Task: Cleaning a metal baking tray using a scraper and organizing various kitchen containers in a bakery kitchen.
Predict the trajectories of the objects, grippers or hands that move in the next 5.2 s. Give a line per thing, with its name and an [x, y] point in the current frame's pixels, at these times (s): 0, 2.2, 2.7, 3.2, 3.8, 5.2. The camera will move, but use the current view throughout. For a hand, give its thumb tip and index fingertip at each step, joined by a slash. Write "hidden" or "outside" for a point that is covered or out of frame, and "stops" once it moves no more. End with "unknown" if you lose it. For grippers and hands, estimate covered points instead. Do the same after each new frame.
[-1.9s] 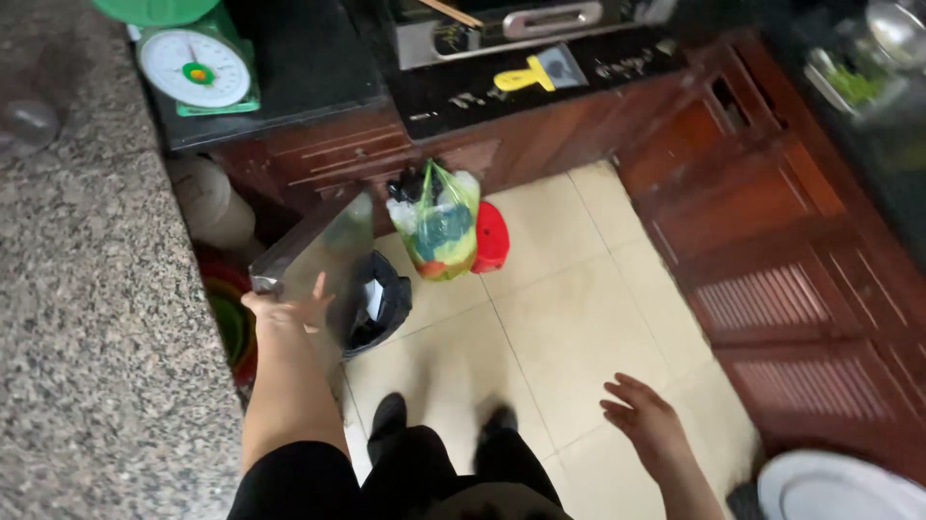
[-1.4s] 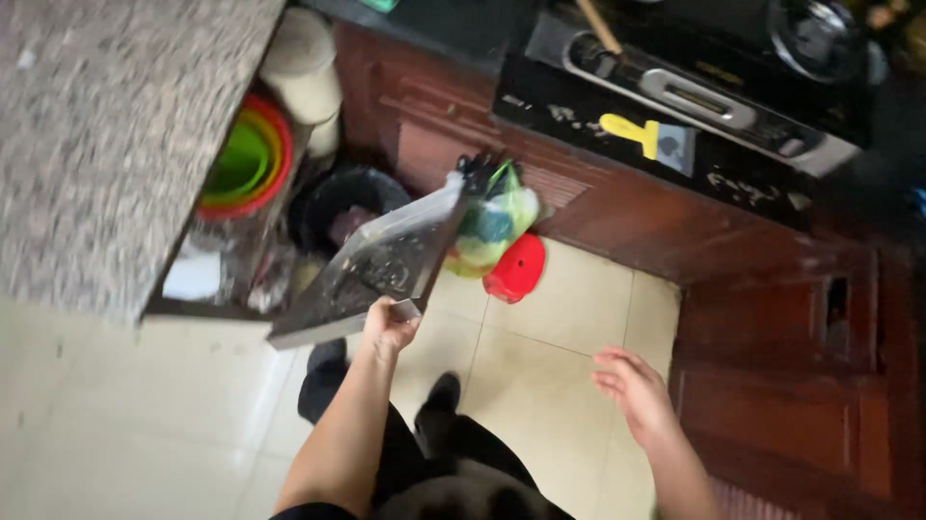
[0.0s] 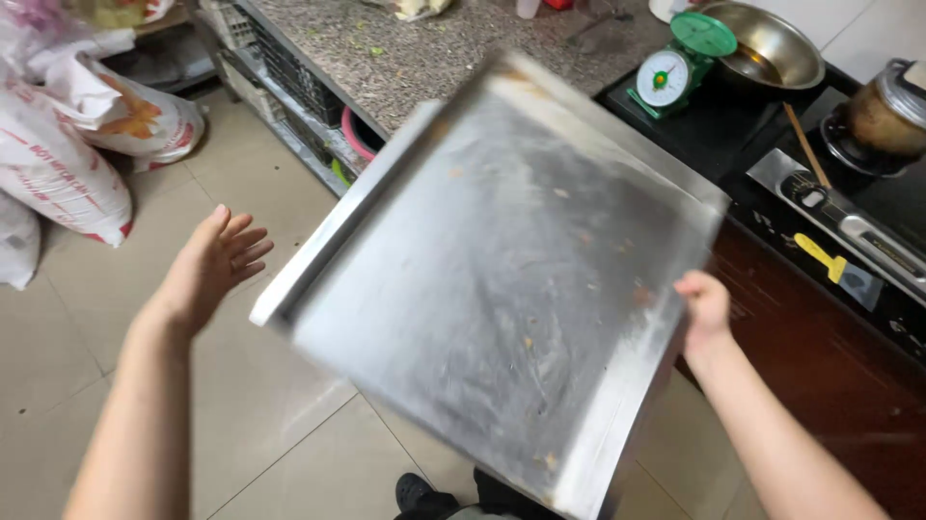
square metal baking tray: [499, 274] hidden [262, 201] [404, 160] [465, 134] [474, 131]
white plastic dough scraper: hidden [409, 205] [488, 173] [586, 199] [593, 114] [554, 135]
right hand: [685, 282]/[654, 268] [420, 219]/[425, 213] [505, 172]/[507, 168] [600, 201]/[596, 201] [601, 127]/[598, 124] [567, 165]/[551, 154]

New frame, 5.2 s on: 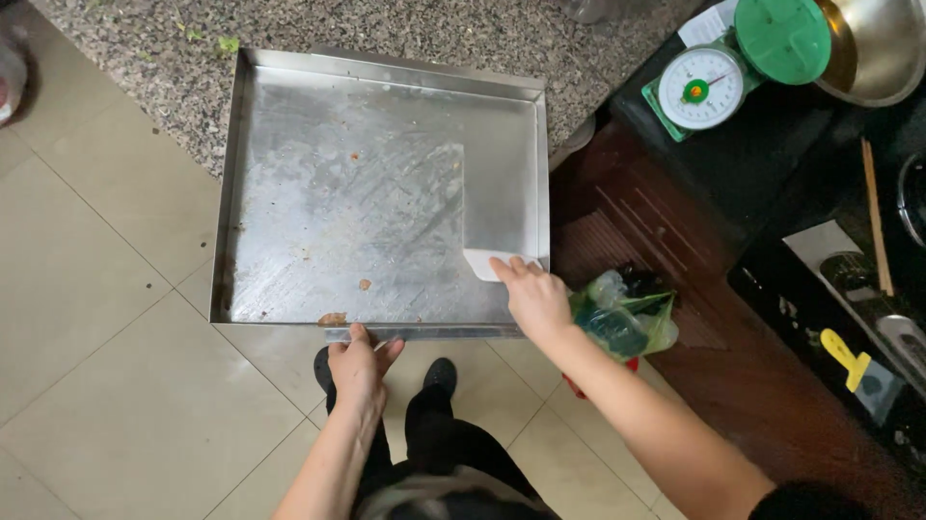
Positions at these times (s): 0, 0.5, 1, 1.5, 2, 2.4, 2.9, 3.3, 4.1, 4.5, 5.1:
square metal baking tray: [385, 195] [404, 179] [404, 177] [401, 169] [372, 165] [380, 173] [376, 182] [379, 178] [379, 182] [370, 183] [373, 178]
white plastic dough scraper: [495, 264] [538, 234] [554, 200] [403, 226] [347, 195] [446, 173] [412, 158] [282, 205] [234, 183] [448, 73] [260, 103]
left hand: [357, 323]/[362, 327] [393, 305]/[397, 304] [262, 300]/[245, 291] [247, 226]/[230, 204] [219, 228]/[212, 202] [218, 235]/[213, 210] [211, 238]/[205, 217] [213, 239]/[206, 217] [212, 247]/[205, 225] [206, 246]/[199, 226] [207, 251]/[199, 231]
right hand: [518, 283]/[497, 259] [545, 249]/[551, 231] [542, 225]/[551, 207] [410, 254]/[415, 221] [351, 218]/[359, 215] [442, 202]/[449, 206] [413, 183]/[417, 180] [306, 215]/[297, 184] [266, 185]/[258, 171] [439, 102]/[443, 102] [271, 116]/[270, 95]

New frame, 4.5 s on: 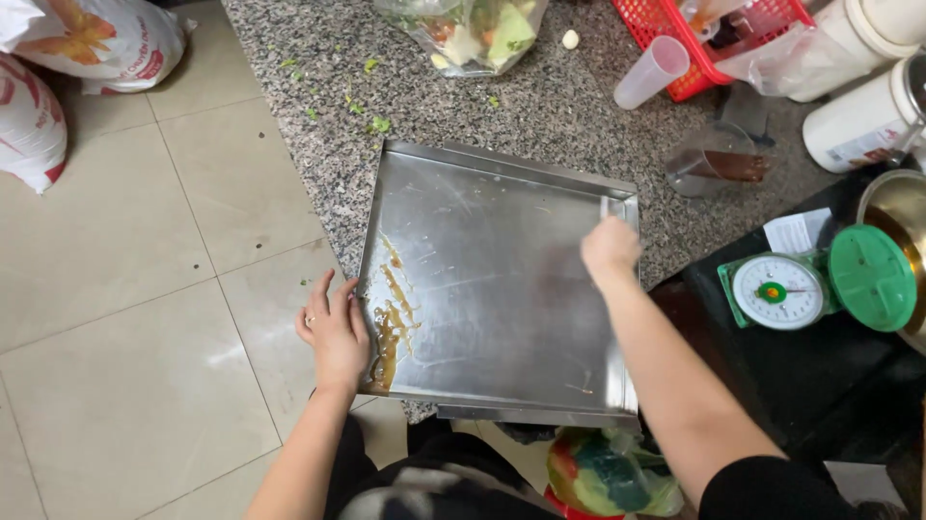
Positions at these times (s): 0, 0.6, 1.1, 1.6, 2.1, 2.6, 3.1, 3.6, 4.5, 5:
square metal baking tray: [501, 282] [504, 277] [500, 272] [497, 270] [502, 278] [493, 278] [490, 288] [493, 288] [486, 305] [485, 287]
white plastic dough scraper: [606, 212] [431, 177] [391, 202] [386, 359] [363, 374] [373, 377] [428, 386] [362, 334] [454, 209] [421, 375]
left hand: [354, 302]/[356, 282] [353, 306]/[352, 285] [343, 305]/[342, 287] [321, 305]/[321, 293] [354, 323]/[351, 322] [347, 327]/[342, 325] [344, 336]/[340, 337] stops
right hand: [588, 233]/[590, 233] [437, 192]/[442, 172] [411, 203]/[394, 193] [398, 362]/[371, 348] [362, 380]/[357, 386] [377, 391]/[372, 402] [430, 402]/[425, 409] [358, 341]/[348, 352] [468, 220]/[460, 209] [454, 373]/[428, 357]

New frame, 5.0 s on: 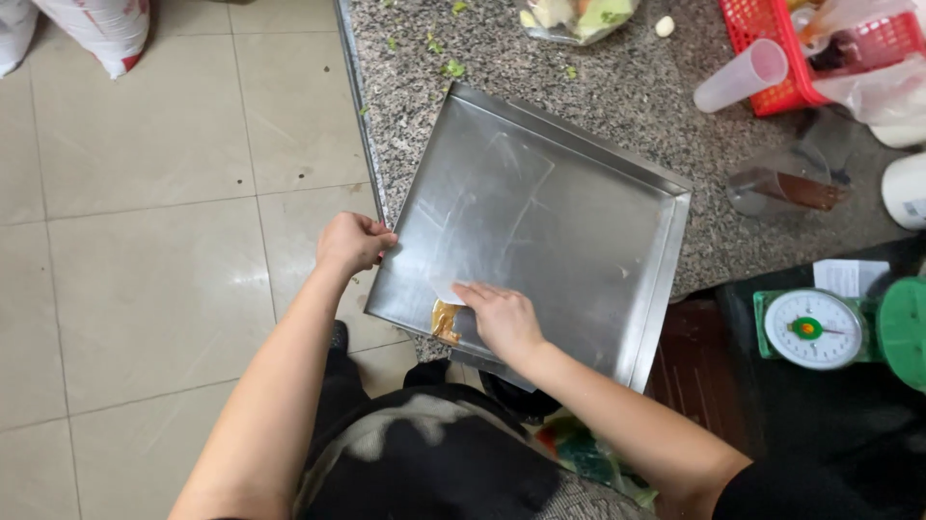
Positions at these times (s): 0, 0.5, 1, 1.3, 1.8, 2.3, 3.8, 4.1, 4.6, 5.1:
square metal baking tray: [527, 237] [530, 248] [531, 243] [540, 241] [536, 232] [538, 232] [534, 230] [535, 235] [534, 244] [539, 252]
white plastic dough scraper: [454, 293] [563, 241] [639, 186] [638, 241] [607, 352] [652, 343] [635, 286] [518, 259] [644, 253] [561, 236]
left hand: [393, 243]/[383, 245] [391, 246]/[385, 247] [389, 242]/[382, 244] [397, 237]/[387, 238] [401, 222]/[390, 222] [402, 224]/[394, 224] [394, 217]/[385, 217] [394, 220]/[383, 220] [400, 229]/[388, 230] [400, 233]/[389, 234]
right hand: [486, 298]/[464, 278] [574, 256]/[579, 243] [665, 204]/[645, 182] [657, 263]/[638, 235] [626, 378]/[612, 344] [645, 359]/[657, 354] [616, 303]/[632, 290] [523, 290]/[537, 256] [638, 276]/[645, 253] [574, 254]/[576, 225]

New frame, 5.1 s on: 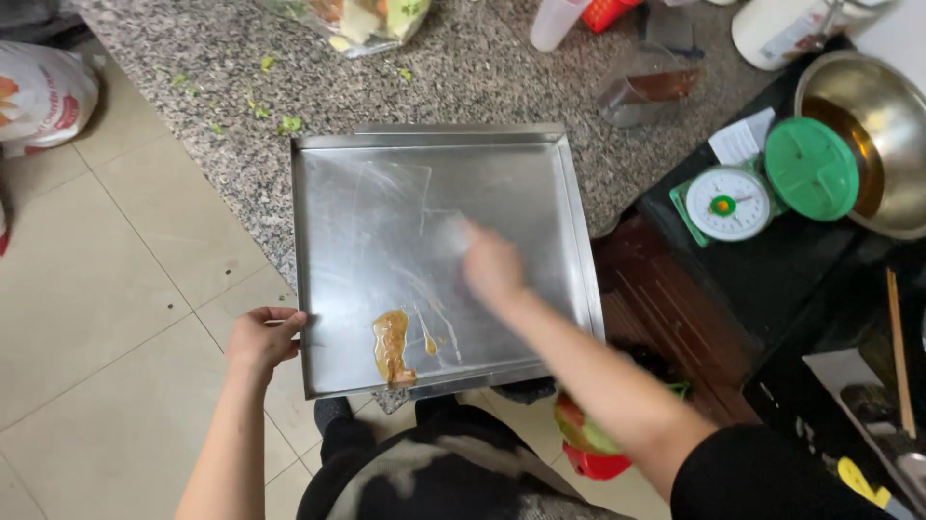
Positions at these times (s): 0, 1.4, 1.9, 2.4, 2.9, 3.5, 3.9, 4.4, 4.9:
square metal baking tray: [446, 260] [434, 256] [426, 251] [425, 256] [429, 257] [423, 255] [429, 251] [425, 253] [434, 256]
white plastic dough scraper: [456, 235] [392, 169] [344, 231] [388, 279] [404, 203] [478, 184] [424, 258] [524, 183] [465, 222]
left hand: [305, 314]/[297, 320] [301, 327]/[293, 332] stops
right hand: [476, 245]/[465, 219] [406, 182]/[399, 161] [373, 234]/[336, 225] [419, 283]/[397, 275] [432, 213]/[417, 204] [493, 201]/[480, 183] [459, 274]/[439, 254] [533, 199]/[530, 184] [492, 246]/[475, 216]

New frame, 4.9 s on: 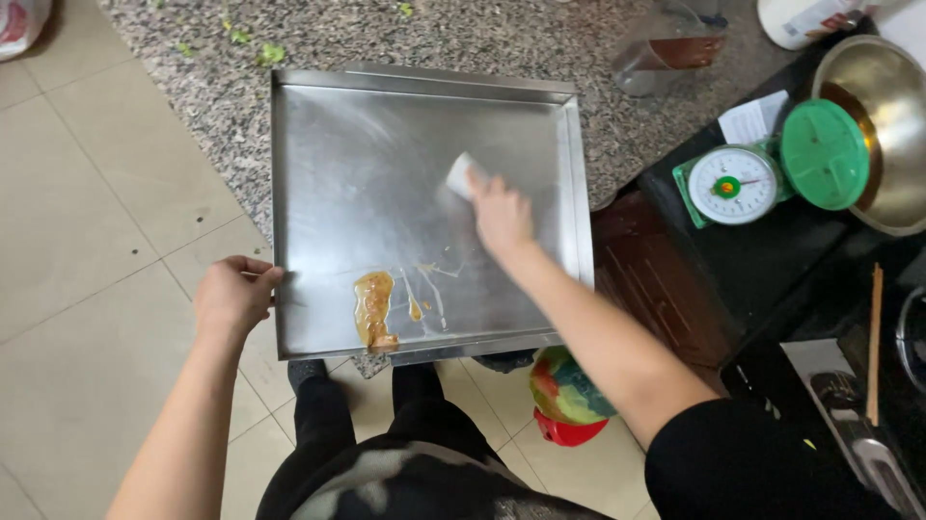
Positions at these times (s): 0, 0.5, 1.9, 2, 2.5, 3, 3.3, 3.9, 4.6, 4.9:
square metal baking tray: [431, 211] [428, 211] [426, 207] [424, 208] [425, 209] [420, 209] [421, 214] [417, 218] [407, 224] [406, 225]
white plastic dough scraper: [464, 178] [546, 163] [488, 254] [501, 261] [438, 271] [561, 238] [446, 275] [543, 223] [535, 187] [381, 249]
left hand: [280, 276]/[273, 282] [278, 271]/[272, 278] [272, 270]/[266, 273] [270, 271]/[265, 274] [271, 275]/[263, 278] [273, 276]/[266, 280] [273, 276]/[266, 280] [267, 278]/[261, 282] [256, 291]/[251, 294] [256, 293]/[251, 297]
right hand: [491, 207]/[476, 173] [556, 189]/[546, 159] [488, 277]/[497, 260] [497, 277]/[507, 260] [439, 291]/[446, 272] [555, 261]/[567, 231] [460, 304]/[458, 263] [541, 251]/[546, 213] [536, 212]/[540, 182] [413, 269]/[387, 236]

